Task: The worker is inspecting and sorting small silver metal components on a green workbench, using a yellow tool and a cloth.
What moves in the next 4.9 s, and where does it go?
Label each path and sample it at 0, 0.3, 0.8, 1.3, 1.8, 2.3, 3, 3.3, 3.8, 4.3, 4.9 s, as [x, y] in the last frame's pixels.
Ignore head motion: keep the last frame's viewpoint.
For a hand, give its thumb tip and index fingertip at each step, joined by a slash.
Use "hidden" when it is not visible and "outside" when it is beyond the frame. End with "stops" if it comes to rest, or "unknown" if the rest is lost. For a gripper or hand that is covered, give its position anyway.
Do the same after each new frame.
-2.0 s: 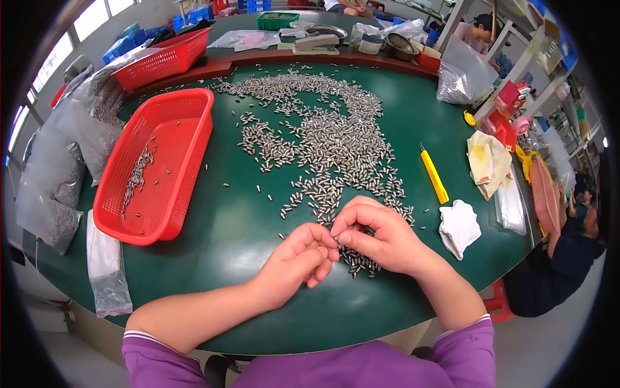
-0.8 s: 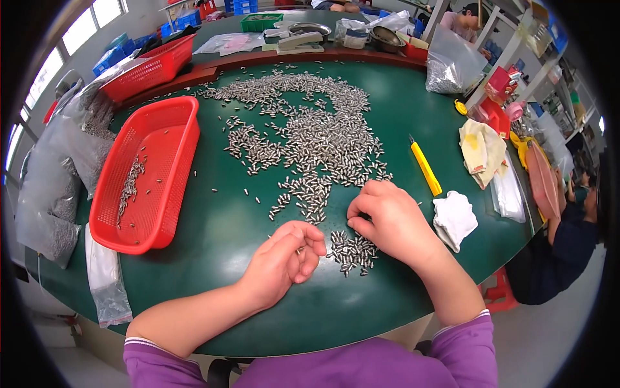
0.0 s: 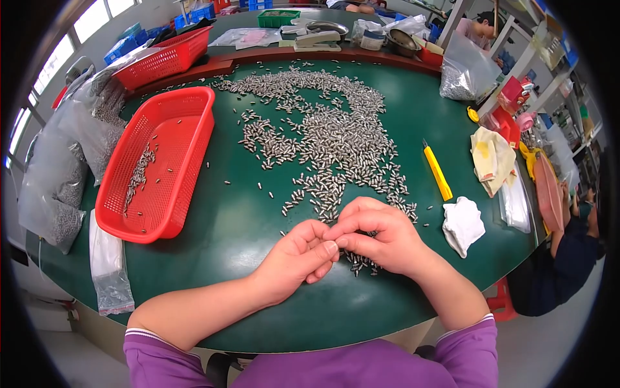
handful of small silver metal components: [326, 242] [329, 240] [323, 240] [320, 243] [329, 243] [315, 248] [323, 243] [327, 241] [315, 247] stops
left hand: [330, 240]/[334, 241] [325, 237]/[336, 242] [320, 240]/[332, 230] [326, 241]/[336, 241] [330, 242]/[336, 243] [312, 229]/[331, 233] [323, 236]/[330, 237] [324, 235]/[333, 242] [312, 227]/[333, 231] [314, 229]/[331, 234] [328, 240]/[332, 241]
right hand: [337, 243]/[331, 234] [362, 207]/[358, 198] [360, 235]/[359, 228] [354, 233]/[354, 225] [351, 229]/[344, 219] [347, 224]/[343, 216] [339, 243]/[336, 233] [344, 232]/[337, 223] [358, 240]/[354, 229] [351, 230]/[352, 225] [337, 240]/[333, 234]

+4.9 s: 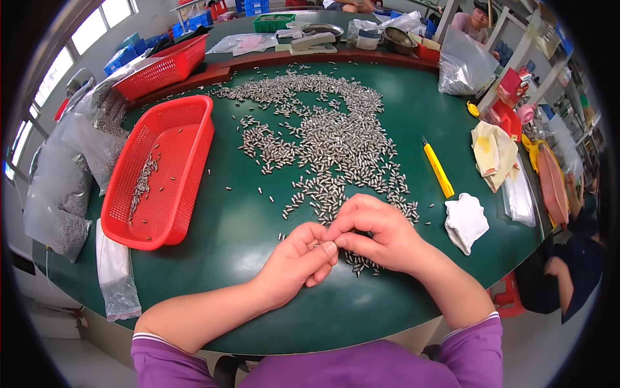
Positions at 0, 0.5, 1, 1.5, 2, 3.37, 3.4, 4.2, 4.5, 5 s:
right hand: [338, 242]/[333, 236] [364, 221]/[366, 215] [346, 239]/[342, 231] [342, 239]/[331, 230] [343, 250]/[345, 243] [364, 209]/[361, 202] [362, 211]/[359, 204] [341, 234]/[337, 227] [340, 236]/[334, 228] [365, 205]/[361, 198]

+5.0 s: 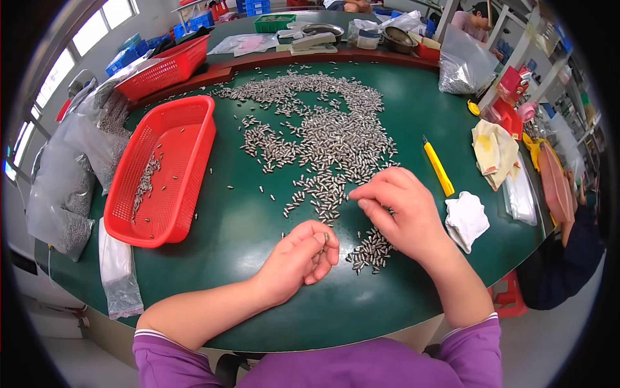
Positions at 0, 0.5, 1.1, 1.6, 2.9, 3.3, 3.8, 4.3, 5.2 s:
left hand: [323, 234]/[332, 241] [313, 231]/[334, 235] [330, 239]/[334, 241] [313, 225]/[335, 238] [324, 233]/[336, 240] [321, 230]/[337, 238] [333, 242]/[336, 245] [325, 234]/[331, 239] [320, 231]/[336, 240]
right hand: [364, 203]/[361, 196] [357, 236]/[358, 230] [339, 238]/[334, 233] [378, 201]/[379, 198] [359, 205]/[354, 199] [351, 222]/[343, 214] [350, 222]/[352, 213] [341, 234]/[341, 226] [346, 225]/[343, 218]

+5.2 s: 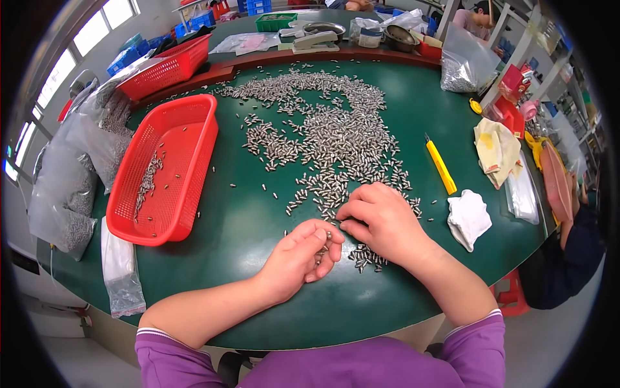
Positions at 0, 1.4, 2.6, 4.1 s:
right hand: [349, 223]/[346, 216] [368, 199]/[360, 187] [342, 236]/[332, 227] [376, 239]/[368, 240]

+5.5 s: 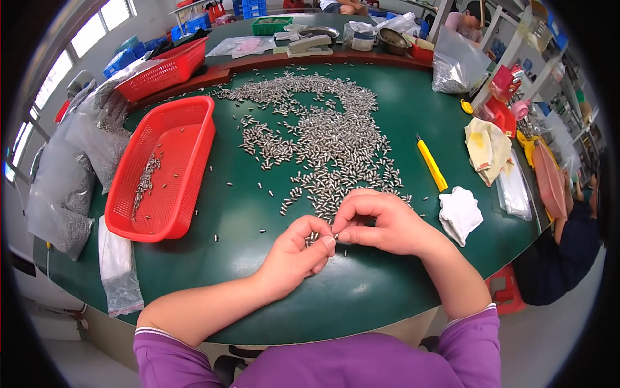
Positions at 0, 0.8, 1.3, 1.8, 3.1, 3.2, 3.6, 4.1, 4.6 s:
handful of small silver metal components: [312, 240] [316, 252] [317, 249] [316, 249] [314, 254] [313, 255] [314, 238] [316, 250] [327, 240]
left hand: [330, 239]/[328, 235] [325, 232]/[330, 237] [321, 227]/[331, 239] [320, 227]/[330, 238] [325, 232]/[330, 233] [324, 229]/[331, 233] [328, 234]/[332, 234] [320, 224]/[330, 238] [326, 232]/[333, 236]
right hand: [341, 236]/[338, 228] [335, 231]/[328, 229] [335, 229]/[328, 229] [341, 222]/[337, 220] [343, 236]/[340, 228] [340, 236]/[335, 226] [339, 235]/[329, 223] [357, 208]/[356, 201] [355, 202]/[352, 194]

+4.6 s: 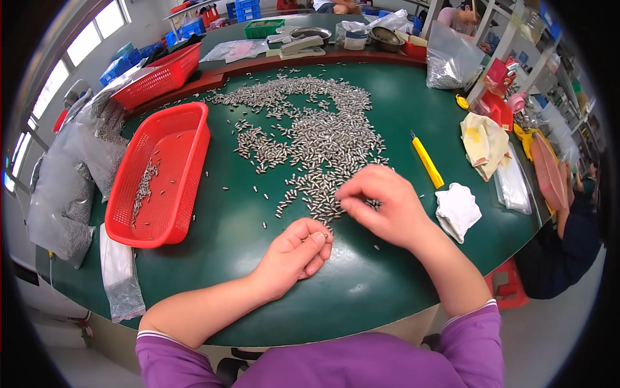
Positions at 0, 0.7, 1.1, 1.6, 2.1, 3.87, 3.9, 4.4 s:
yellow utility knife: [427, 161] [419, 141] [448, 119] [361, 335] [350, 337] [393, 313] [413, 299] [444, 180]
handful of small silver metal components: [323, 242] [145, 171] hidden hidden hidden hidden hidden hidden
single small silver metal component: hidden hidden hidden [302, 312] [309, 319] [301, 314] [293, 312] [284, 213]
left hand: [321, 234]/[328, 238] [157, 163]/[157, 166] [227, 254]/[218, 252] [297, 317]/[300, 309] [308, 322]/[305, 317] [292, 317]/[293, 315] [288, 314]/[289, 312] [280, 216]/[281, 207]
right hand: [349, 203]/[346, 195] [418, 144]/[422, 136] [438, 124]/[427, 101] [363, 346]/[355, 314] [350, 351]/[339, 320] [387, 327]/[390, 284] [400, 311]/[412, 263] [428, 205]/[430, 192]

